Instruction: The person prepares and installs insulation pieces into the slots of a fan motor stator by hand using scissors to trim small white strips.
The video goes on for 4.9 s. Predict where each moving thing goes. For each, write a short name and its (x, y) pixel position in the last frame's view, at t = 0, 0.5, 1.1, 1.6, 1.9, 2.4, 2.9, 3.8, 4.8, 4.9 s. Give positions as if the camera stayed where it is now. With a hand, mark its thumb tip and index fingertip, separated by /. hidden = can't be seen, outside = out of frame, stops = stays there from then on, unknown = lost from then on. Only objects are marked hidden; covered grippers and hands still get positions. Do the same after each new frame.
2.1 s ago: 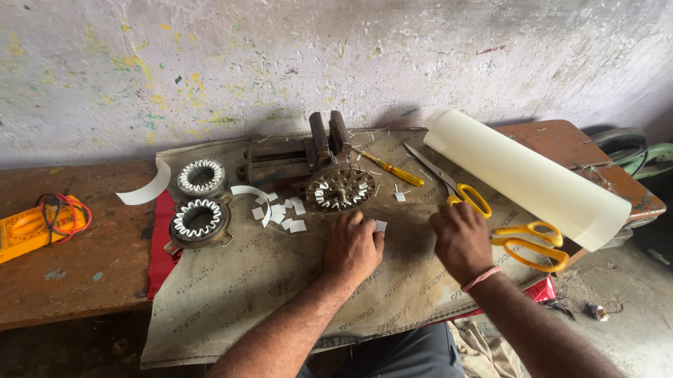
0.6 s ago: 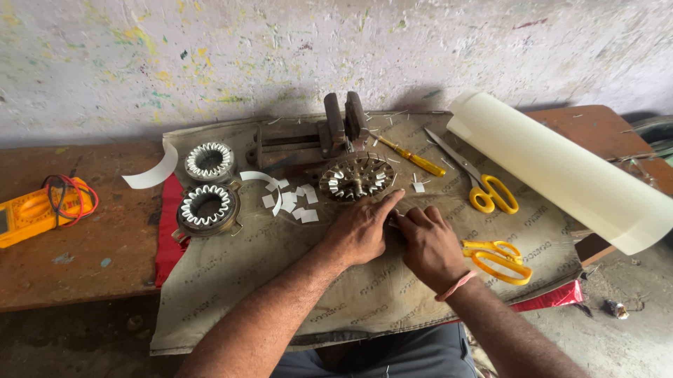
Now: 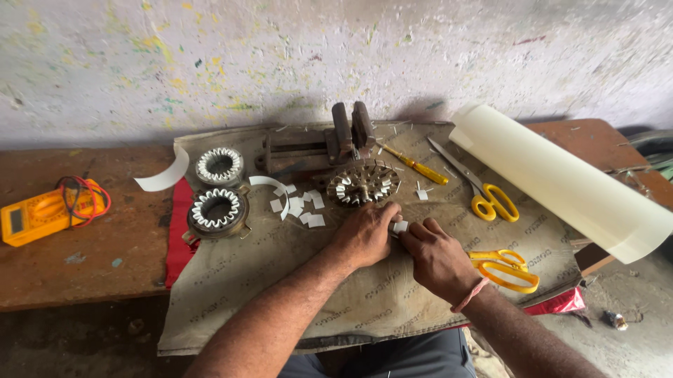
yellow-handled scissors: (468, 256) (486, 232) (468, 226) (469, 223) (469, 223) (476, 226) (467, 227) stops
small white insulation piece: (400, 227) (376, 200) (343, 163) (343, 166) (344, 168) (390, 224) (398, 238) stops
left hand: (383, 235)/(395, 217) (391, 238)/(401, 213) (337, 166)/(339, 165) (343, 164)/(341, 162) (345, 165)/(341, 166) (382, 223)/(382, 223) (388, 243)/(390, 238) (390, 235)/(386, 227) (387, 236)/(386, 237) (386, 235)/(386, 237)
right hand: (418, 255)/(401, 239) (437, 226)/(423, 212) (422, 218)/(414, 207) (421, 216)/(417, 206) (421, 216)/(417, 206) (425, 217)/(426, 206) (405, 236)/(401, 225) (406, 237)/(404, 231) (408, 239)/(403, 235) (408, 241)/(402, 237)

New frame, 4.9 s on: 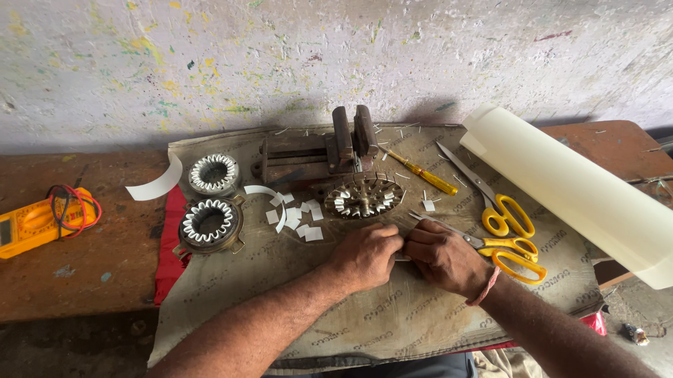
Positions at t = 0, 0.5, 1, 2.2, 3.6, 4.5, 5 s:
yellow-handled scissors: (478, 244) (478, 244) (497, 244) (482, 256) (479, 266) (480, 282) (519, 265)
left hand: (389, 252)/(389, 254) (381, 254)/(387, 262) (400, 270)/(392, 268) (408, 273)/(392, 260) (414, 288)/(393, 246) (386, 265)/(401, 224) (400, 253)/(402, 239)
right hand: (413, 260)/(406, 255) (428, 277)/(410, 259) (464, 241)/(454, 228) (419, 241)/(429, 239) (410, 267)/(407, 253) (422, 275)/(409, 261) (455, 262)/(435, 245)

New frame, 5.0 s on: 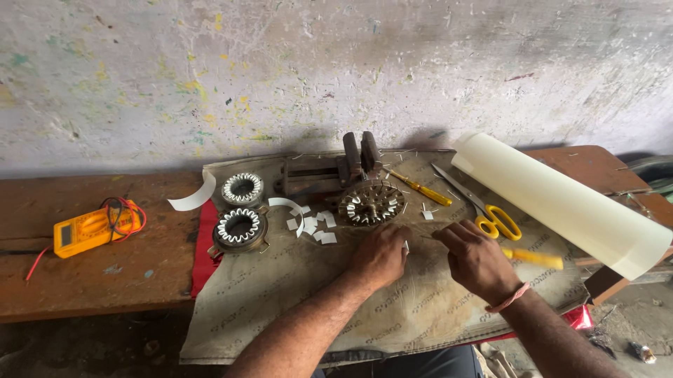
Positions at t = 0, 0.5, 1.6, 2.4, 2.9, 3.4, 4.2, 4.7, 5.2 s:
yellow-handled scissors: (503, 252) (445, 227) (439, 220) stops
small white insulation piece: (406, 247) hidden (382, 248) (359, 241) (350, 236) (366, 210) hidden hidden (372, 209)
left hand: (404, 247)/(405, 236) (408, 255)/(412, 249) (377, 249)/(376, 245) (352, 243)/(348, 246) (347, 237)/(345, 242) (338, 230)/(335, 230) (337, 235)/(335, 234) stops
right hand: (450, 249)/(433, 235) (447, 261)/(437, 250) (387, 251)/(388, 250) (366, 248)/(363, 241) (352, 250)/(350, 235) (369, 209)/(373, 204) (363, 194)/(365, 192) (368, 192)/(371, 193) (356, 195)/(369, 197)

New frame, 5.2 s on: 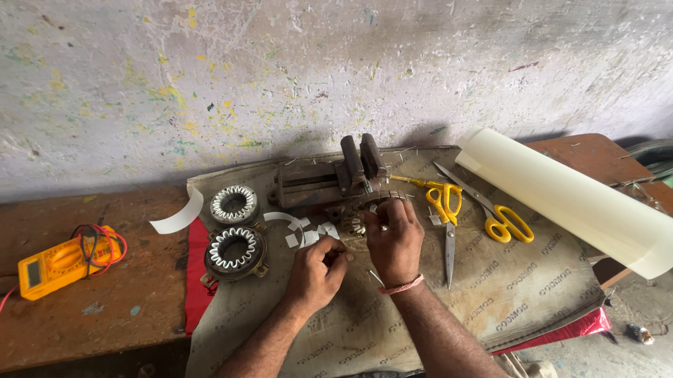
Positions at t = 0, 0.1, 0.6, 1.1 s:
left hand: (345, 256)/(345, 256) (346, 256)/(343, 257) (371, 224)/(354, 168) (374, 219)/(363, 170)
right hand: (364, 212)/(380, 214) (370, 219)/(389, 217) (397, 245)/(403, 242) (396, 248)/(401, 246)

